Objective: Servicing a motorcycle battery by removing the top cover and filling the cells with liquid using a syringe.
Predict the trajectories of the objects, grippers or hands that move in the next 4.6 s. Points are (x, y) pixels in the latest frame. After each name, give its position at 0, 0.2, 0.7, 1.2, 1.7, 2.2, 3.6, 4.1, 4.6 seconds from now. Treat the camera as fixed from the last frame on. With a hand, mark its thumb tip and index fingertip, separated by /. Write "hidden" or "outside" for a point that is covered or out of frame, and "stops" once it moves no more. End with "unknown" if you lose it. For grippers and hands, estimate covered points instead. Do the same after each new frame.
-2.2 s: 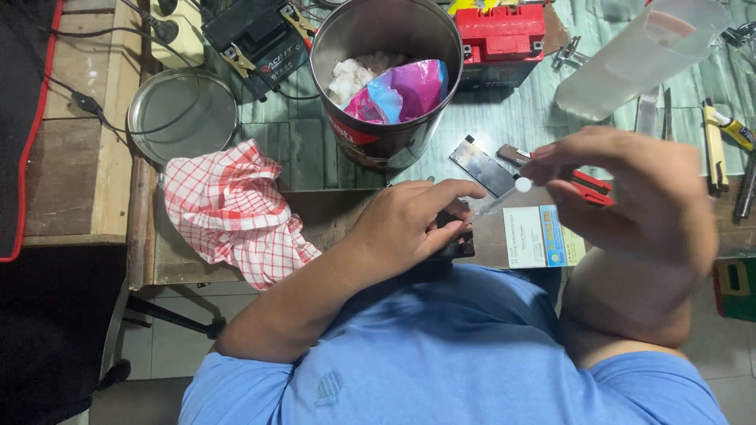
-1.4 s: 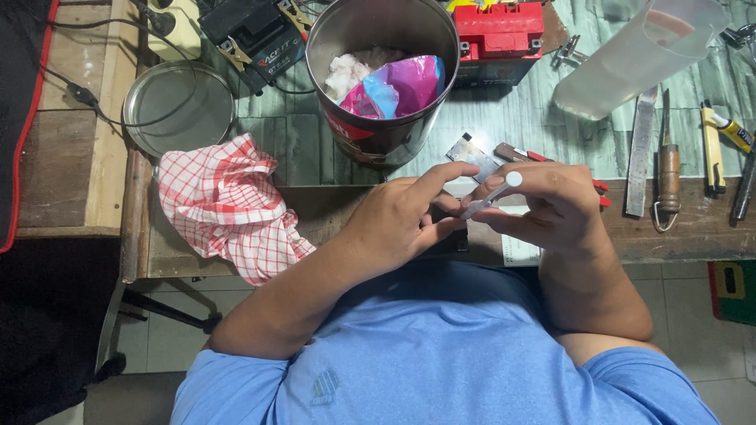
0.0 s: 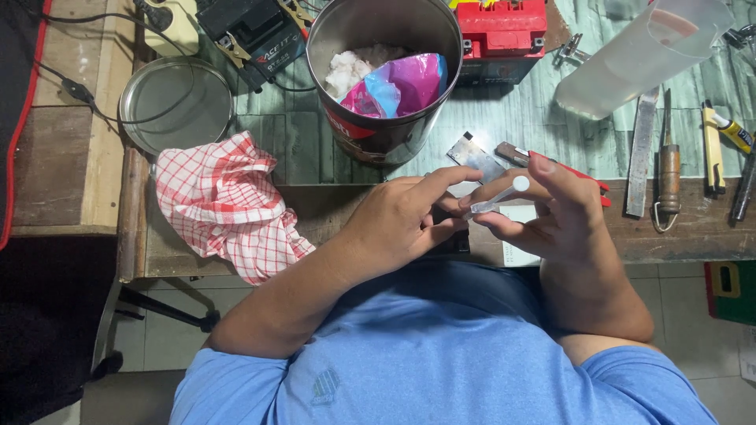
clear plastic syringe with needle: (494, 199) (504, 200) (582, 158) outside outside (619, 84) (490, 214) (475, 211) (471, 211)
left hand: (456, 224)/(475, 178) (454, 227)/(469, 170) (389, 203)/(391, 152) (414, 203)/(419, 189) (412, 199)/(419, 202) (405, 199)/(417, 198) (415, 190)/(418, 188) (441, 203)/(471, 191) (441, 200)/(471, 191)
right hand: (494, 213)/(570, 154) (502, 222)/(593, 161) (576, 157)/(683, 119) outside outside (705, 63)/(694, 61) (496, 219)/(512, 203) (483, 219)/(490, 205) (480, 216)/(474, 199)

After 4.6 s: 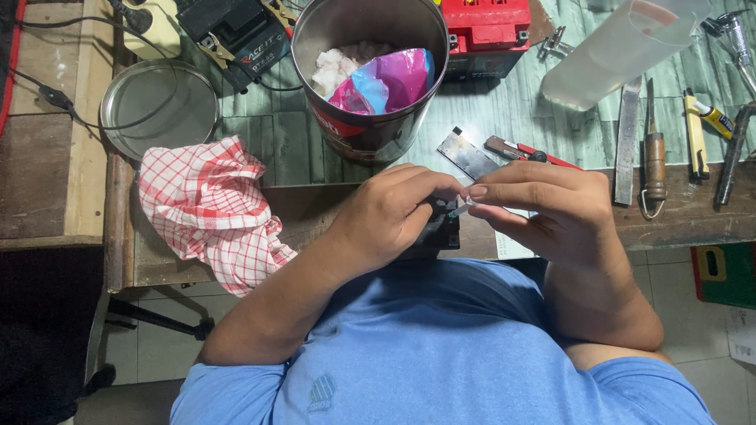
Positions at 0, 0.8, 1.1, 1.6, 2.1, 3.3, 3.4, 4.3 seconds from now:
clear plastic syringe with needle: (462, 207) (468, 207) (469, 207) (472, 205) (483, 201) stops
left hand: (432, 197)/(461, 186) (449, 218)/(464, 199) (447, 223)/(456, 208) (448, 222)/(452, 209) (450, 223)/(452, 209) (447, 218)/(451, 206) (454, 216)/(449, 203) (419, 188)/(443, 165)
right hand: (471, 211)/(465, 195) (478, 209)/(477, 204) (471, 208)/(486, 193) (475, 202)/(508, 186) (494, 193)/(534, 176) (475, 229)/(523, 167) (474, 223)/(534, 172) (496, 201)/(515, 187)

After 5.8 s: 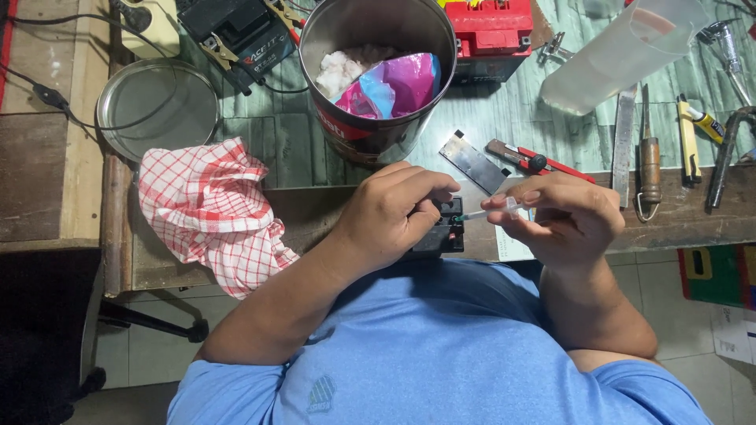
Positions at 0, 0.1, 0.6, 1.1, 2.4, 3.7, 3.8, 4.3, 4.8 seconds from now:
clear plastic syringe with needle: (494, 210) (493, 211) (501, 213) (500, 211) (517, 207) stops
left hand: (431, 199)/(454, 188) (432, 199)/(455, 189) (444, 222)/(468, 207) (465, 224)/(479, 191) (466, 225)/(473, 198) stops
right hand: (490, 214)/(531, 199) (490, 215)/(530, 199) (536, 217)/(538, 204) (514, 215)/(539, 203) (579, 196)/(638, 197) (598, 196)/(656, 196) (599, 198)/(653, 193) (501, 224)/(591, 157) (505, 238)/(513, 174)

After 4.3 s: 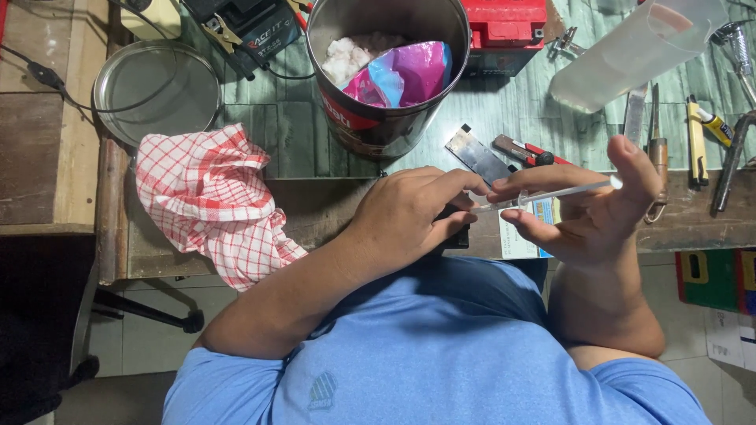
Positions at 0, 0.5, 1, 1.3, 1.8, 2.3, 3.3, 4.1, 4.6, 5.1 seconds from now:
clear plastic syringe with needle: (532, 199) (530, 203) (535, 215) (570, 209) (512, 99) outside (628, 176) (565, 200) (549, 202) (531, 204)
left hand: (477, 218)/(482, 194) (477, 217)/(479, 195) (468, 229)/(481, 159) (475, 225)/(479, 148) (414, 189)/(425, 161) (421, 191)/(439, 173) (423, 191)/(441, 175) stops
right hand: (509, 221)/(611, 153) (514, 235)/(524, 170) (620, 219)/(490, 194) (680, 210)/(528, 224) (747, 46)/(711, 80) outside (686, 153)/(630, 148) (628, 181)/(572, 174) (588, 190)/(549, 183) (552, 193)/(524, 187)

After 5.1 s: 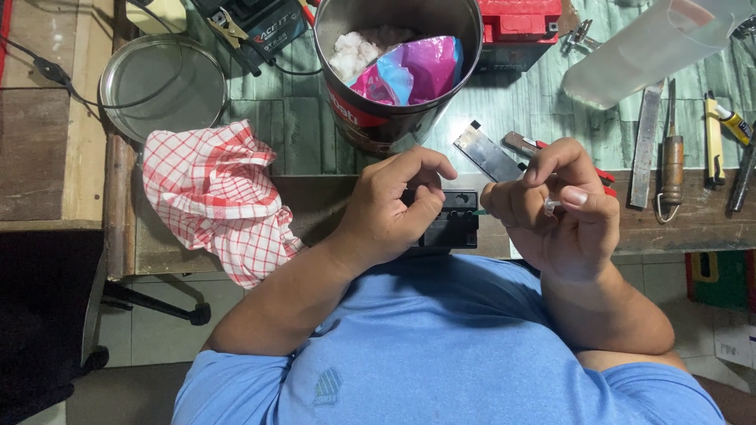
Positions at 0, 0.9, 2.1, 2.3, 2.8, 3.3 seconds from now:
clear plastic syringe with needle: (543, 207) (525, 210) (509, 210) (509, 209) (523, 206) (534, 204)
left hand: (432, 189)/(452, 180) (433, 189)/(451, 180) (481, 222)/(494, 196) stops
right hand: (565, 195)/(536, 188) (543, 203)/(519, 192) (517, 217)/(548, 202) (516, 216)/(560, 194) (551, 197)/(608, 187) (598, 193)/(672, 185)

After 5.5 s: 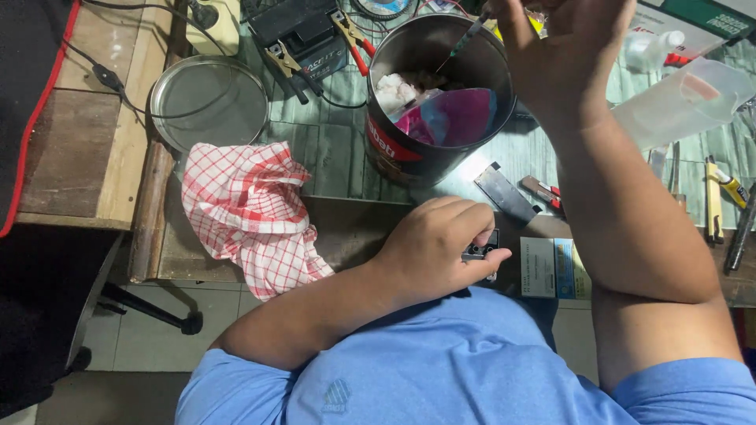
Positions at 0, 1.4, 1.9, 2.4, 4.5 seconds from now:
clear plastic syringe with needle: (475, 28) hidden hidden outside outside
left hand: (503, 253)/(473, 244) (559, 296)/(530, 290) (696, 117)/(702, 92) (726, 69)/(745, 52) (725, 88)/(729, 82)

